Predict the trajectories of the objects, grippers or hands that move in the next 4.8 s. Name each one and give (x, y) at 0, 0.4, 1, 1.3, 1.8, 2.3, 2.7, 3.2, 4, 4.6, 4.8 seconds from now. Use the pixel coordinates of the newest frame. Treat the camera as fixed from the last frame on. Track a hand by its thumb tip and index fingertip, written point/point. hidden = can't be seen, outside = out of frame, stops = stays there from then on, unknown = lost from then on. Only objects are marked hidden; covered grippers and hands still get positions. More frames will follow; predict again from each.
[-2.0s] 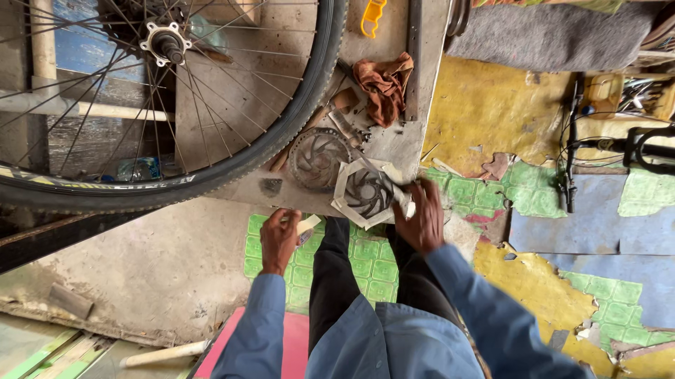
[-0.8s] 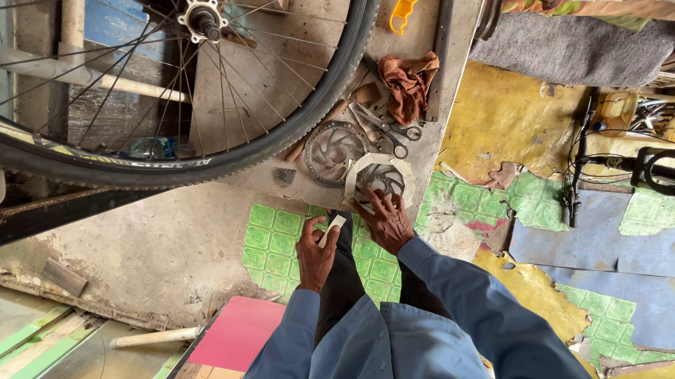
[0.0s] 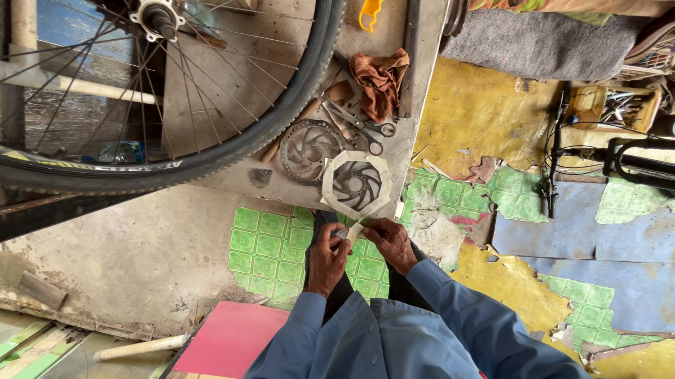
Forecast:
left hand: (347, 240)/(343, 228) (353, 241)/(349, 231) (350, 223)/(339, 225) (346, 211)/(336, 215) (348, 210)/(342, 216) (350, 209)/(342, 213) (348, 209)/(342, 213) (349, 211)/(344, 210) (348, 210)/(344, 213) (349, 209)/(345, 211) (354, 205)/(344, 205)
right hand: (360, 227)/(362, 223) (361, 224)/(366, 220) (366, 212)/(371, 214) (363, 210)/(370, 210) (366, 207)/(372, 208) (366, 206)/(373, 205) (365, 207)/(372, 208) (364, 207)/(375, 204) (349, 207)/(373, 211) (358, 207)/(375, 211) (371, 181)/(385, 173)

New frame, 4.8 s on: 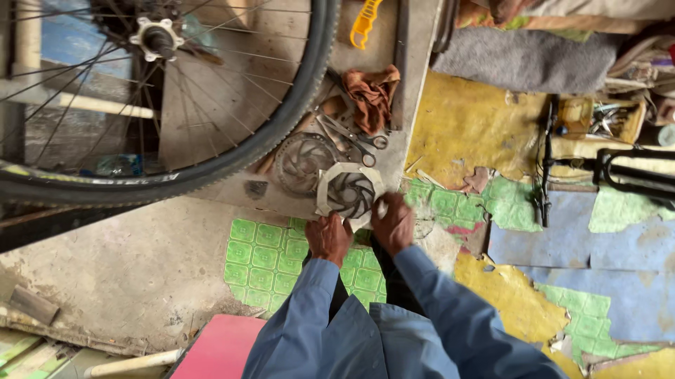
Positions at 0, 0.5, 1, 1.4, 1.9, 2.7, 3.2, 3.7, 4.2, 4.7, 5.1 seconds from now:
metal scissors with dark handles: (353, 137) (352, 137) (354, 141) (377, 249) (367, 268) (361, 257) (362, 252) (364, 269) (404, 175) (361, 97) (361, 97)
roll of masking tape: hidden hidden hidden hidden (327, 240) (326, 238) (326, 238) (310, 237) (296, 286) (299, 276) (313, 264)
left hand: (349, 216)/(338, 216) (344, 227)/(337, 226) (338, 220)/(334, 218) (343, 215)/(333, 217) (339, 211)/(328, 222) (340, 210)/(330, 220) (341, 208)/(331, 222) (314, 228)/(311, 227) (296, 266)/(301, 271) (295, 255)/(295, 271) (315, 234)/(309, 249)
right hand: (365, 192)/(378, 184) (365, 149)/(374, 133) (369, 154)/(376, 142) (386, 270)/(388, 268) (375, 283)/(370, 291) (375, 269)/(370, 276) (377, 264)/(370, 273) (370, 293)/(358, 288) (394, 196)/(405, 194) (359, 123)/(361, 119) (369, 219)/(380, 207)

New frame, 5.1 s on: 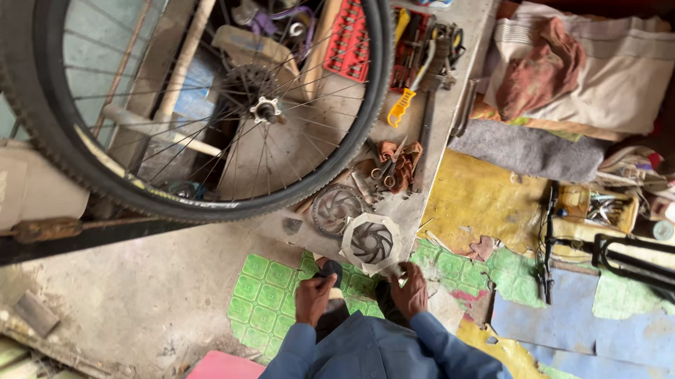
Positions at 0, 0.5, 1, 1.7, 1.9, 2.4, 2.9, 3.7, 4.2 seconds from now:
brake disc rotor with masking tape on its rim: (371, 243) (371, 243) (371, 244) (396, 246) (402, 247) (389, 254) (388, 241) (408, 245) (405, 257)
roll of masking tape: (332, 299) (346, 305) (341, 310) (358, 298) (360, 294) (330, 299) (341, 289) (342, 280) (343, 275)
left hand: (338, 272)/(330, 285) (359, 268)/(350, 273) (349, 274)/(342, 279) (372, 278)/(359, 274) (369, 271)/(355, 283) (348, 272)/(327, 281) (349, 271)/(341, 274) (371, 244)/(364, 245) (367, 235)/(353, 247)
right hand: (388, 264)/(398, 255) (387, 223)/(387, 202) (372, 220)/(381, 218) (436, 241)/(434, 240) (448, 250)/(447, 247) (439, 264)/(448, 237) (438, 255)/(448, 235) (462, 247)/(461, 226) (456, 255)/(457, 235)

